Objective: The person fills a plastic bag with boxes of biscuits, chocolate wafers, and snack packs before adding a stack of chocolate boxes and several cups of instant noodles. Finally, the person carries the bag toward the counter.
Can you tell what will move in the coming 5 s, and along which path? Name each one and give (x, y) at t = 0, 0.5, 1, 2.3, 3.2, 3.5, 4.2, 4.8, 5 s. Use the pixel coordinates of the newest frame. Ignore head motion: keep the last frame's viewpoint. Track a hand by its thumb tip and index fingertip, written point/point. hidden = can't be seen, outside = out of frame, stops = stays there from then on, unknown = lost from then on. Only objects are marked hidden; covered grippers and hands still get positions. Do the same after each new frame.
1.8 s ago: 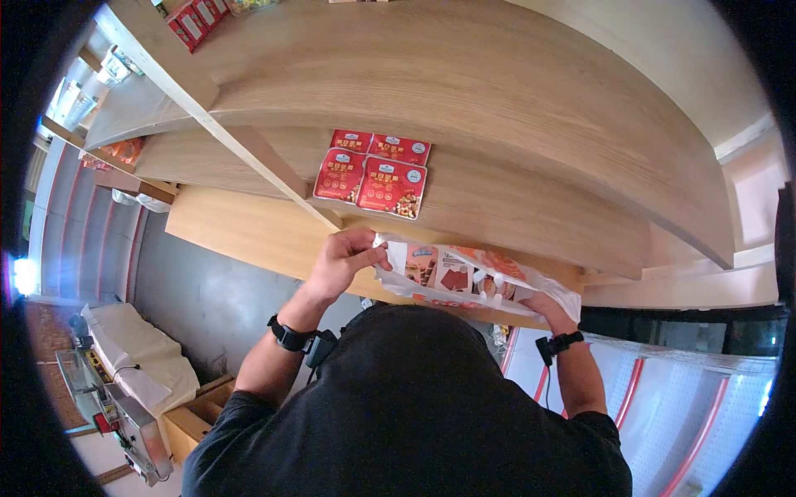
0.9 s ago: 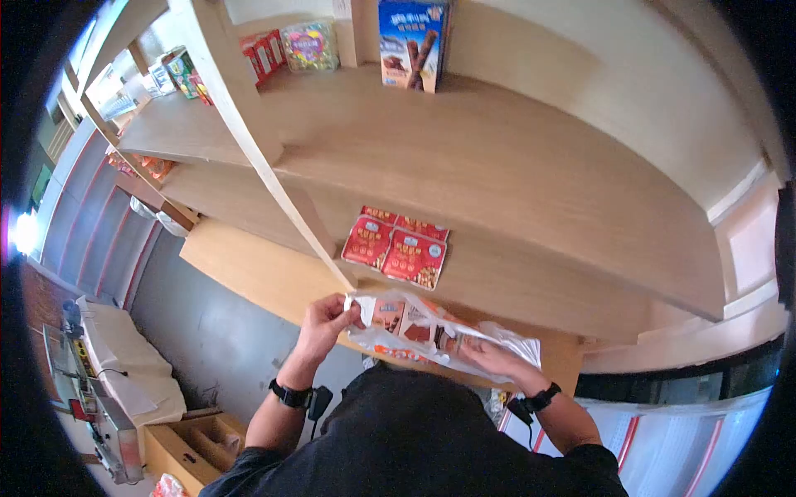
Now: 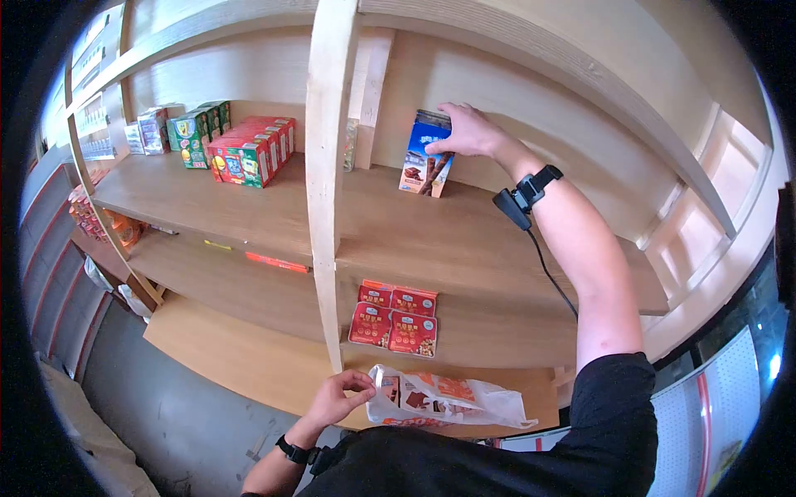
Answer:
white plastic bag with orange print: (445, 400) (439, 394) hidden (470, 383) (504, 377) (505, 378) (499, 378) (508, 381) (507, 377)
stack of blue and brown wafer boxes: (428, 154) (438, 162) (441, 406) (475, 406) (474, 412) (466, 415) (477, 408) (473, 402) (475, 393)
left hand: (374, 392)/(371, 385) (378, 396)/(372, 379) (416, 411)/(398, 351) (476, 425)/(477, 383) (499, 389)/(497, 399) (494, 399)/(491, 403) (507, 404)/(497, 407) (483, 403)/(467, 385) (485, 403)/(466, 375)
right hand: (430, 151)/(445, 108) (443, 176)/(457, 133) (475, 419)/(479, 359) (536, 369)/(529, 373) (548, 389)/(531, 370) (548, 391)/(530, 371) (551, 390)/(531, 370) (560, 386)/(539, 365) (559, 383)/(541, 361)

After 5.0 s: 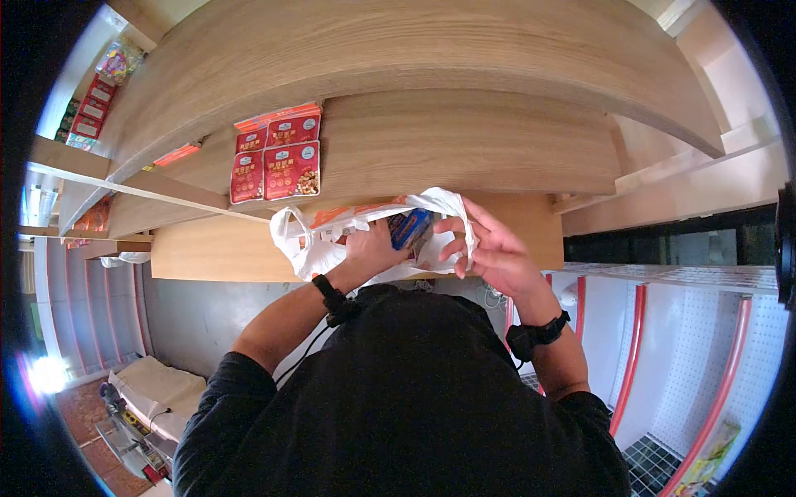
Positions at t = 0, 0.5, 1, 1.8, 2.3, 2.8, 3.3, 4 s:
white plastic bag with orange print: (367, 234) (364, 242) (365, 248) (363, 247) (365, 242) (354, 236) (350, 235) (357, 238)
stack of blue and brown wafer boxes: (409, 231) (415, 243) (412, 244) (422, 250) (423, 249) (390, 240) (383, 241) (384, 236)
left hand: (410, 250)/(383, 209) (412, 257)/(388, 213) (387, 252)/(368, 224) (422, 251)/(435, 232) (410, 277)/(418, 231) (438, 271)/(448, 250) (428, 271)/(435, 253) (422, 257)/(424, 245)
right hand: (477, 249)/(457, 195) (475, 255)/(449, 203) (477, 263)/(450, 212) (478, 274)/(455, 222) (480, 280)/(458, 228) (460, 286)/(441, 235) (458, 286)/(438, 235) (469, 261)/(454, 214)

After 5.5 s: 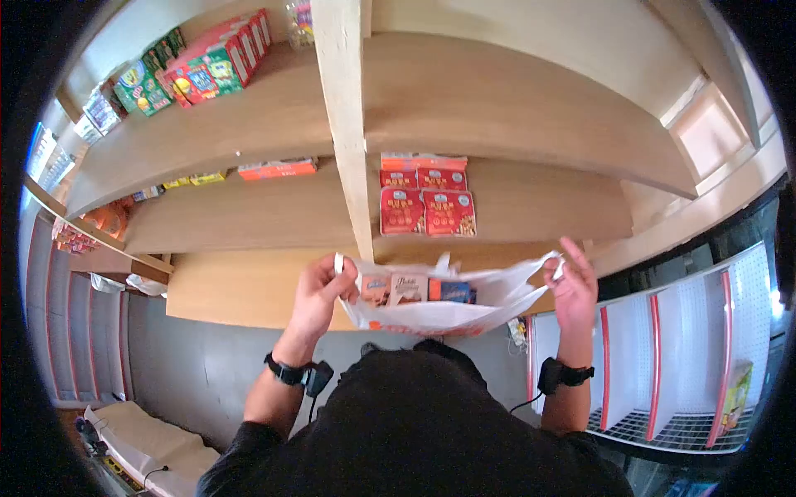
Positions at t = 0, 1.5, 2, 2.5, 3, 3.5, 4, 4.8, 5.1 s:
white plastic bag with orange print: (438, 298) (386, 291) (382, 290) (365, 294) (313, 308) (351, 310) (348, 309) (337, 305) (349, 301)
stack of blue and brown wafer boxes: (451, 292) (413, 288) (405, 290) (374, 293) (367, 295) (360, 296) (352, 297) (339, 306) (365, 297)
stack of orange and white chocolate boxes: (423, 162) hidden (414, 166) (478, 180) (398, 278) (332, 294) (348, 302) (295, 313) (310, 305)
left hand: (355, 275)/(354, 280) (306, 292)/(306, 300) (308, 284)/(306, 293) (292, 297)/(292, 305) (286, 291)/(289, 300) (295, 308)/(299, 314) (290, 310)/(293, 315) (275, 314)/(276, 320) (274, 298)/(278, 305)
right hand: (566, 265)/(567, 238) (465, 141)/(468, 140) (464, 137)/(460, 139) (516, 178)/(506, 178) (450, 278)/(449, 249) (355, 299)/(347, 272) (359, 292)/(353, 290) (433, 283)/(443, 265) (442, 291)/(454, 286)

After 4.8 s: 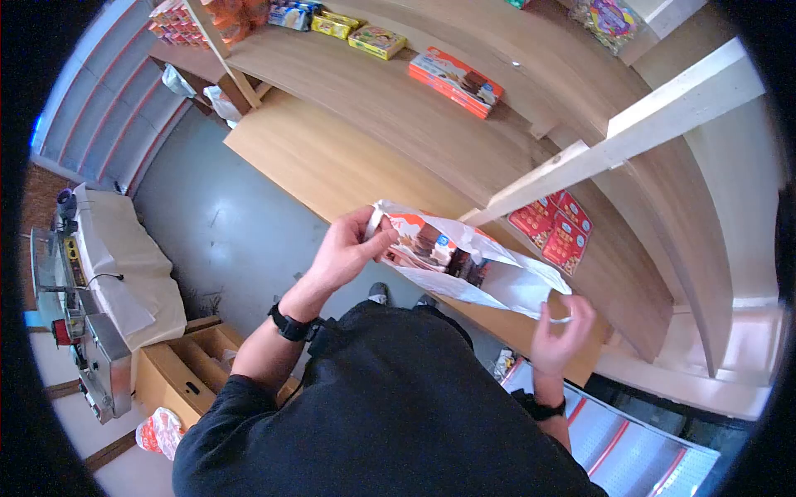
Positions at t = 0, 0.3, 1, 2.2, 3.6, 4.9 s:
white plastic bag with orange print: (466, 263) (465, 262) (330, 174) (299, 100) (290, 103) (292, 101)
stack of blue and brown wafer boxes: (466, 266) (481, 270) (353, 179) hidden hidden hidden
stack of orange and white chocolate boxes: (417, 241) (423, 240) (299, 157) (271, 83) (266, 92) (267, 91)
orange and white chocolate box: (456, 78) (456, 78) (456, 78) hidden (429, 76) (417, 76)
stack of orange and white chocolate boxes: (451, 91) (451, 91) (451, 91) hidden (430, 89) (418, 87)
left hand: (397, 229)/(391, 235) (410, 214)/(403, 222) (279, 108)/(279, 119) (266, 71)/(263, 78) stops
right hand: (550, 301)/(569, 294) (530, 306)/(539, 308) (472, 199)/(465, 216) (493, 106)/(498, 114) (471, 85)/(472, 90) (479, 81)/(480, 82)

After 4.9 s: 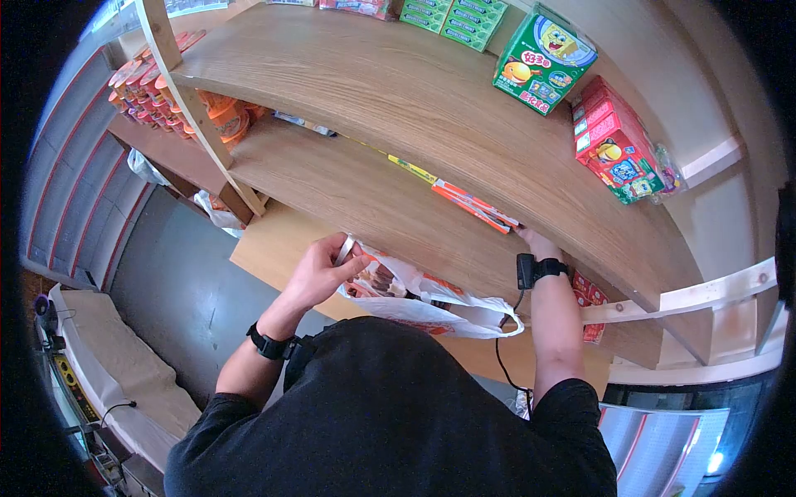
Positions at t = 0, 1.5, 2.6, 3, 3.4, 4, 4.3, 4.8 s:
orange and white chocolate box: (476, 204) (471, 227) (473, 234) (474, 234) (481, 236) (472, 230) (433, 216) (391, 232)
stack of orange and white chocolate boxes: (473, 211) (466, 239) (470, 244) (471, 244) (476, 249) (478, 248) (471, 237) (470, 235)
left hand: (369, 259)/(358, 261) (391, 217)/(381, 208) (390, 213)/(382, 211) (394, 216)/(381, 205) (438, 244)/(452, 207) (423, 243)/(434, 192) (403, 239)/(394, 202) (383, 282)/(397, 246)
right hand: (531, 205)/(528, 203) (500, 239)/(499, 235) (502, 241)/(502, 236) (502, 241)/(502, 235) (502, 241)/(501, 236) (514, 239)/(506, 232) stops

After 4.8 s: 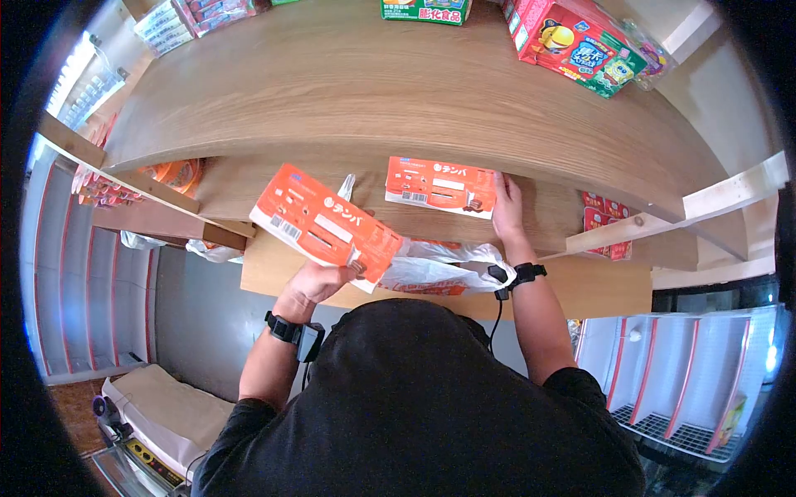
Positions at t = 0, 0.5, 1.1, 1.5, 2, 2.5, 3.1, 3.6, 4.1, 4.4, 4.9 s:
orange and white chocolate box: (327, 226) (319, 210) (289, 217) (289, 218) stops
left hand: (354, 273)/(362, 228) (354, 241)/(356, 228) (343, 246)/(342, 229) (344, 249)/(345, 231) (344, 251)/(344, 235) stops

